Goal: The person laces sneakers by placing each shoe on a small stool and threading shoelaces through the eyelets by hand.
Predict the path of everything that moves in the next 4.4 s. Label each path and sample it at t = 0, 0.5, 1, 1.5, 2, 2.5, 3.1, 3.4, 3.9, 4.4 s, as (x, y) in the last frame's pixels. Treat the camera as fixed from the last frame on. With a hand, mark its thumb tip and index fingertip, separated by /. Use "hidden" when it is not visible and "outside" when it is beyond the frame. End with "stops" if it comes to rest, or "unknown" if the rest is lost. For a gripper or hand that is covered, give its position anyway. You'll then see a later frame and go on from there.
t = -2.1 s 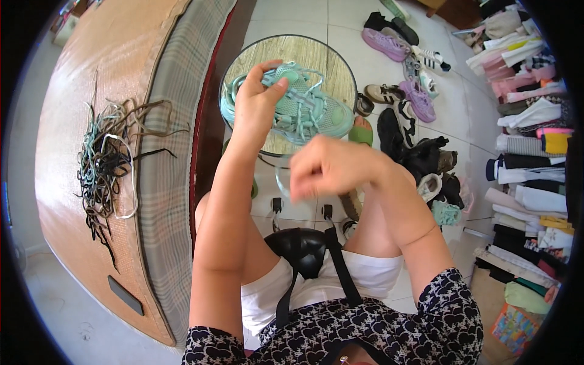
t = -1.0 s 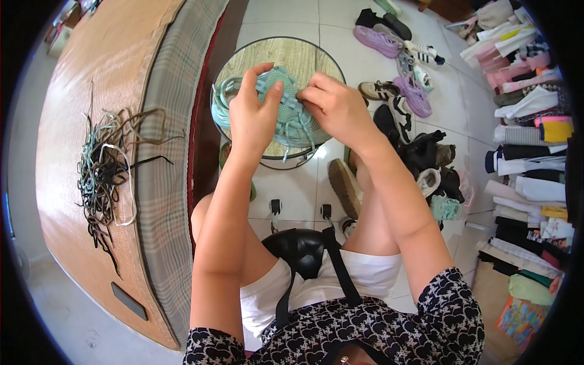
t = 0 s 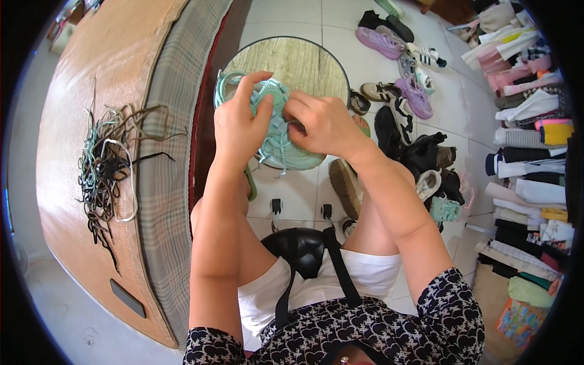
mint green sneaker: (273, 123) (271, 120) (269, 121) (267, 123) (269, 121) (269, 121) (268, 111) (271, 111) (271, 105) (273, 106)
mint and white shoelace: (283, 132) (314, 96) (274, 133) (276, 138) (282, 133) (336, 81) (298, 91) (298, 90) (309, 84) (317, 86)
left hand: (268, 99)/(266, 79) (265, 90)/(262, 72) (263, 93)/(260, 77) (262, 91)/(260, 77) (263, 91)/(260, 77) (263, 90)/(261, 74) (253, 82)/(247, 69) (269, 82)/(255, 71) (266, 80)/(254, 78) (262, 80)/(253, 77)
right hand: (293, 123)/(294, 116) (392, 64)/(392, 70) (283, 113)/(288, 101) (284, 116)/(286, 106) (313, 101)/(317, 102) (394, 53)/(385, 55) (303, 104)/(307, 102) (297, 102)/(307, 101) (329, 91)/(330, 98) (334, 86)/(345, 93)

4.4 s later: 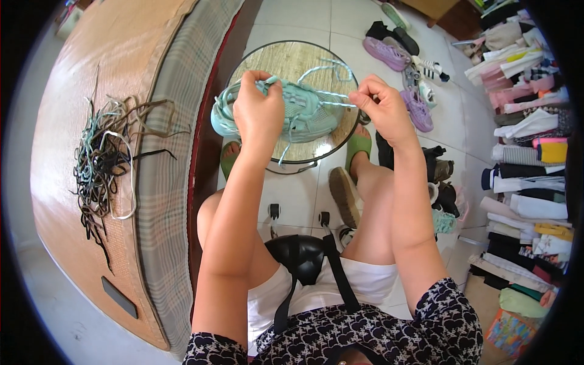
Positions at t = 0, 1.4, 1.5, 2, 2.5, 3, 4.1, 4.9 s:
mint and white shoelace: (330, 95) (334, 93) (333, 92) (321, 92) (320, 91) (348, 85) (348, 96) (305, 103)
left hand: (275, 83)/(265, 79) (286, 89)/(277, 84) (285, 90)/(275, 85) (288, 90)/(277, 84) (284, 88)/(273, 83) (277, 82)/(267, 79) (273, 85)/(261, 82) (274, 86)/(261, 82)
right hand: (347, 96)/(357, 103) (359, 78)/(360, 89) (351, 77)/(359, 88) (323, 101)/(332, 94) (323, 101)/(337, 101) (401, 78)/(406, 83) (437, 84)/(438, 85) (318, 95)/(316, 89)

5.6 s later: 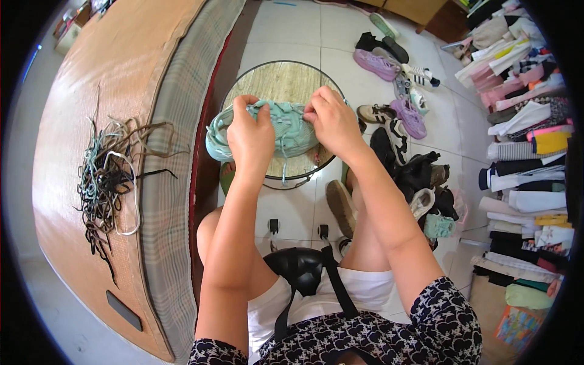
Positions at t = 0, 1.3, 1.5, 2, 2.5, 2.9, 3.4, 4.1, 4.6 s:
mint and white shoelace: (297, 121) (305, 125) (299, 129) (303, 138) (303, 122) (301, 137) (317, 150) (303, 147) (303, 145)
right hand: (306, 113)/(312, 111) (305, 136)/(309, 142) (299, 115)/(313, 130) (297, 162)/(302, 167) (278, 168)/(287, 165) (296, 125)/(311, 133) (314, 130)/(320, 136) (298, 131)/(302, 139) (315, 131)/(318, 126)

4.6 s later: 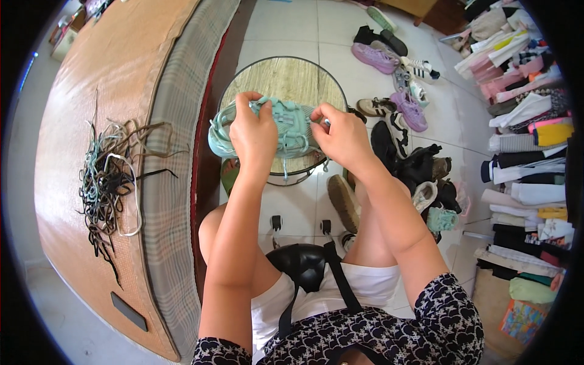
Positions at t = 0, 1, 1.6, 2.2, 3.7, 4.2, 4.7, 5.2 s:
mint and white shoelace: (303, 140) (306, 140) (309, 143) (318, 156) (350, 109) (313, 107) (364, 99) (315, 103)
left hand: (267, 103)/(256, 98) (267, 103)/(257, 99) (273, 109)/(263, 93) (299, 122)/(295, 112) (285, 138)/(284, 118) (282, 134)/(285, 116) (275, 130)/(284, 117) (282, 133)/(281, 123)
right hand: (314, 125)/(317, 120) (308, 121)/(313, 123) (312, 105)/(315, 115) (297, 121)/(295, 111) (391, 96)/(397, 98) (309, 130)/(312, 120) (415, 87)/(419, 92) (301, 132)/(307, 126)

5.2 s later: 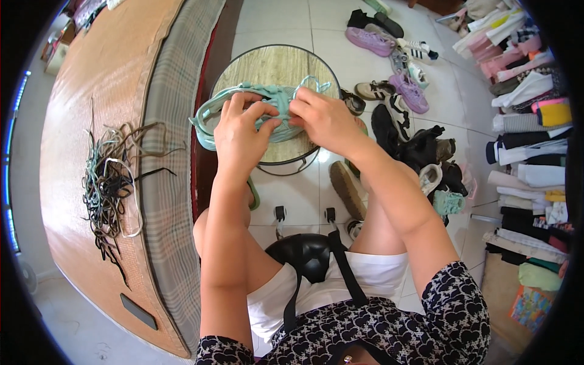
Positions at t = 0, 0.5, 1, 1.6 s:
mint green sneaker: (260, 115) (259, 115) (247, 115) (247, 115)
mint and white shoelace: (305, 89) (394, 77) (312, 139) (140, 211)
left hand: (274, 122)/(271, 112) (270, 122)/(264, 114) (316, 148)/(309, 117) (74, 183)/(75, 172)
right hand: (294, 120)/(299, 113) (398, 57)/(406, 62) (320, 136)/(324, 129) (279, 131)/(274, 126)

